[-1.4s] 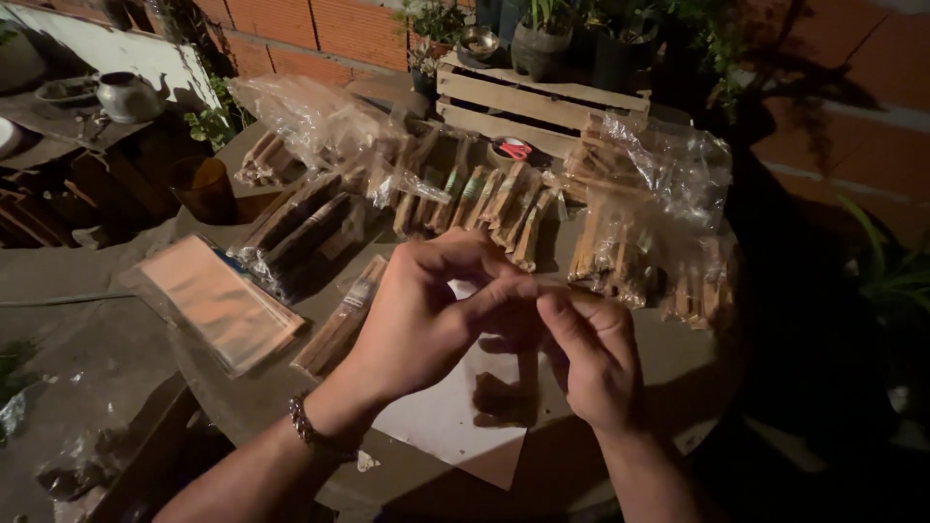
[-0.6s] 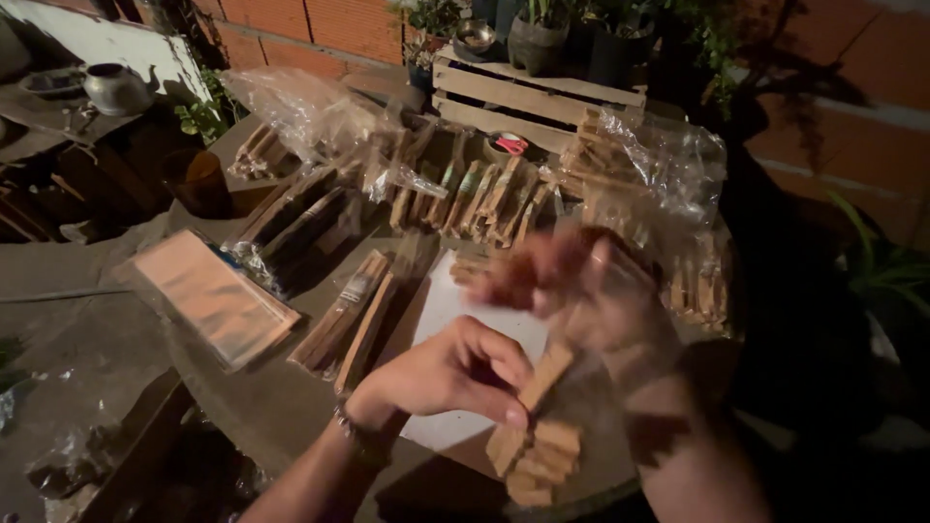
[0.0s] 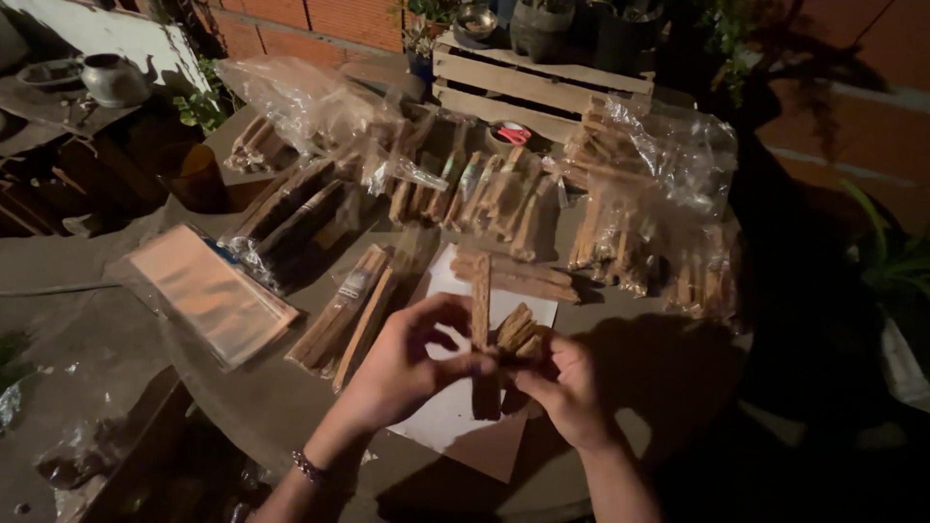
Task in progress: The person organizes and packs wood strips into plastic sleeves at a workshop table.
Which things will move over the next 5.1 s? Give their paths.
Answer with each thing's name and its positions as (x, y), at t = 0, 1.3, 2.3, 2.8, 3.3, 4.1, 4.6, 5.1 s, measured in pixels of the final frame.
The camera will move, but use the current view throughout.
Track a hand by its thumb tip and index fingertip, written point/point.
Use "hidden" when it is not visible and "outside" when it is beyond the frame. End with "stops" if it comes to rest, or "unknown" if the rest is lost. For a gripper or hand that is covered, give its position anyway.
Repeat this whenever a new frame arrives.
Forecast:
clear plastic sleeve of wood strips with label: (501, 346) (514, 359) (502, 328) (504, 332) (509, 338) (511, 332) (526, 354) (534, 384)
left hand: (498, 366)/(489, 329) (508, 386)/(513, 380) (504, 326)/(507, 341) (501, 325)/(506, 338) (514, 337)/(524, 341) (521, 325)/(515, 328) (508, 248)/(525, 227) (541, 320)/(549, 296)
right hand: (504, 371)/(502, 354) (526, 349)/(543, 330) (520, 372)/(515, 339) (533, 358)/(543, 354) (540, 353)/(537, 351) (531, 359)/(526, 352) (541, 374)/(538, 381) (548, 381)/(536, 359)

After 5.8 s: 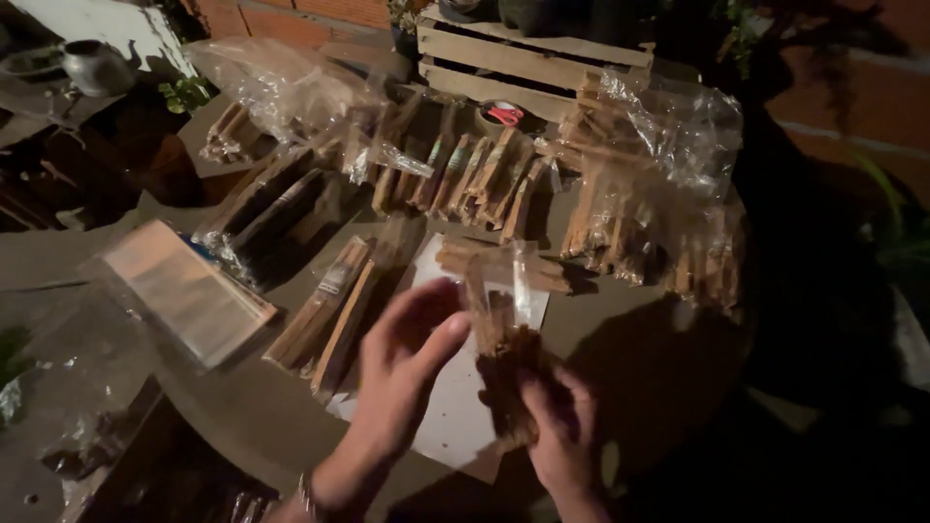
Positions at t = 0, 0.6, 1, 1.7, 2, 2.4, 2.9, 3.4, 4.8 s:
clear plastic sleeve of wood strips with label: (506, 356) (484, 340) (539, 361) (500, 348) (508, 340) (514, 367) (491, 383) (485, 374) (454, 361)
left hand: (464, 320)/(459, 280) (491, 321)/(483, 361) (481, 431)/(499, 292) (446, 309)/(499, 341) (501, 382)/(515, 349) (506, 386)/(512, 377) (453, 379)/(446, 395) (477, 343)/(475, 336) (367, 297)/(378, 307)
right hand: (523, 369)/(504, 349) (514, 399)/(510, 379) (566, 417)/(527, 427) (526, 395)/(518, 376) (542, 388)/(535, 360) (527, 385)/(526, 336) (545, 372)/(532, 328) (552, 387)/(525, 355) (535, 370)/(514, 327)

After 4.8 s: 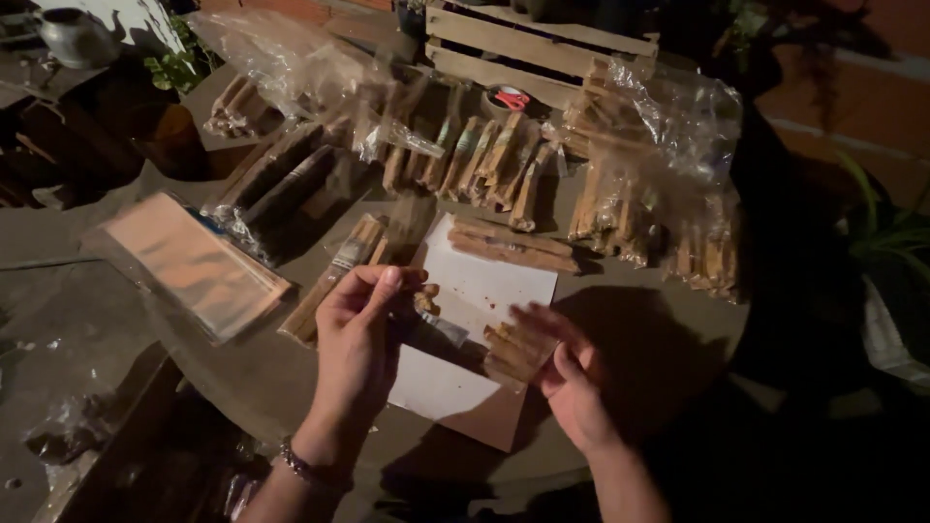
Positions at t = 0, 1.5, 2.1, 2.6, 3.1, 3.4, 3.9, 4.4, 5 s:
clear plastic sleeve of wood strips with label: (477, 331) (525, 333) (531, 337) (531, 339) (528, 342) (527, 332) (522, 327) (518, 327) (521, 320)
left hand: (394, 267)/(404, 277) (491, 340)/(485, 318) (502, 346)/(495, 318) (493, 347)/(489, 318) (495, 350)/(488, 313) (499, 342)/(494, 311) (501, 322)/(492, 308) (495, 338)/(487, 266) (457, 270)/(464, 282)
right hand: (555, 340)/(529, 301) (594, 323)/(587, 318) (586, 334)/(582, 326) (580, 339)/(585, 334) (563, 348)/(551, 313) (575, 318)/(567, 308) (615, 307)/(561, 285) (551, 344)/(557, 301) (599, 278)/(564, 287)

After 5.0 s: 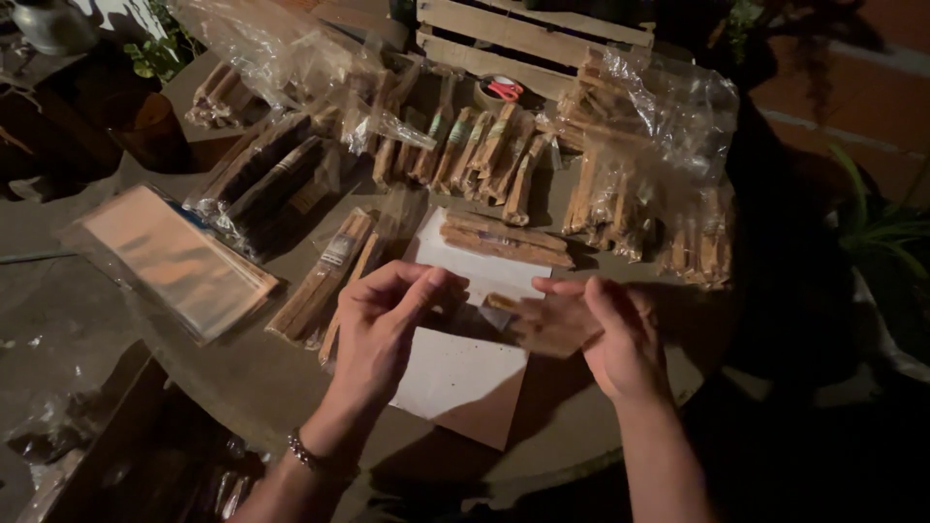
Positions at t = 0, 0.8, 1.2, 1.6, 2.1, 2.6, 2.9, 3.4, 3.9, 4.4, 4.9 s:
clear plastic sleeve of wood strips with label: (516, 320) (490, 316) (498, 312) (499, 306) (509, 294) (498, 254) (488, 259) (485, 281) (476, 292) (445, 331) (438, 336)
left hand: (450, 269)/(457, 281) (410, 259)/(430, 274) (388, 283)/(411, 309) (414, 325)/(410, 250) (432, 298)/(433, 280) (436, 270)/(431, 268) (435, 302)/(428, 304) (442, 347)/(443, 354) (433, 360)/(434, 360) (459, 375)/(456, 362) (450, 361)/(447, 361)
right hand: (594, 275)/(559, 285) (558, 327)/(561, 289) (561, 326)/(565, 272) (569, 346)/(579, 270) (578, 309)/(586, 274) (567, 238)/(568, 217) (542, 203)/(545, 191) (517, 206)/(530, 196) (514, 214)/(515, 181) (441, 333)/(415, 267) (426, 322)/(436, 229)

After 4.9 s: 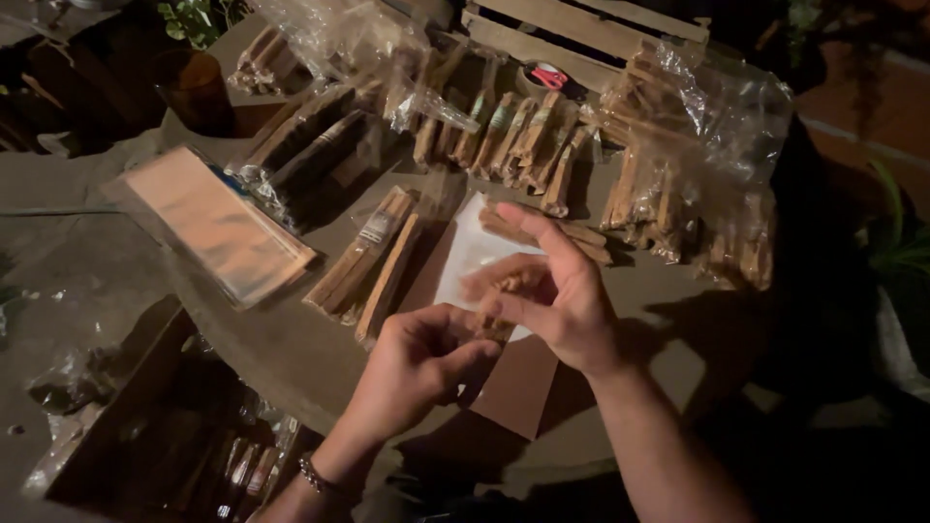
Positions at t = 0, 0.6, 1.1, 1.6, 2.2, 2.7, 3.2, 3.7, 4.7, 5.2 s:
clear plastic sleeve of wood strips with label: (487, 320) (482, 311) (451, 314) (402, 332) (475, 342) (489, 319) (534, 340) (520, 354) (580, 186) (564, 204)
left hand: (496, 345)/(491, 346) (487, 347)/(477, 341) (468, 340)/(456, 340) (426, 366)/(414, 330) (459, 329)/(455, 332) (483, 339)/(481, 346) (529, 364)/(517, 366) (504, 382)/(485, 327) (544, 190)/(525, 200) (526, 212)/(524, 203)
right hand: (480, 304)/(493, 212) (557, 256)/(650, 177) (535, 374)/(506, 372) (491, 418)/(486, 378) (470, 400)/(463, 376) (487, 395)/(481, 356) (535, 355)/(528, 322) (526, 348)/(509, 332) (545, 184)/(566, 184) (540, 241)/(548, 207)

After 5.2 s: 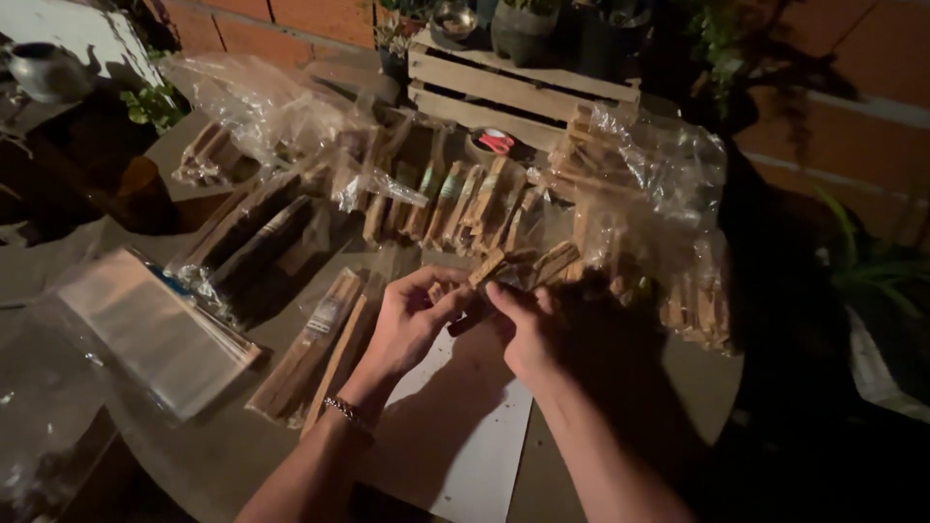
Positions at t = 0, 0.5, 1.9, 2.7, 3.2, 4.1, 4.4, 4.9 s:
clear plastic sleeve of wood strips with label: (516, 276) (518, 286) (528, 280) (520, 274) (529, 267) (478, 310) (467, 319) (454, 324)
left hand: (472, 294)/(472, 284) (491, 299)/(482, 306) (484, 289)/(474, 299) (475, 291)/(467, 296) (399, 282)/(375, 254) (404, 355)/(384, 320) (472, 332)/(463, 315) (433, 360)/(444, 350)
right hand: (500, 309)/(503, 277) (520, 268)/(502, 268) (535, 268)/(531, 241) (504, 266)/(493, 264) (504, 261)/(507, 279) (476, 345)/(434, 314) (432, 320)/(411, 316) (514, 300)/(485, 259)

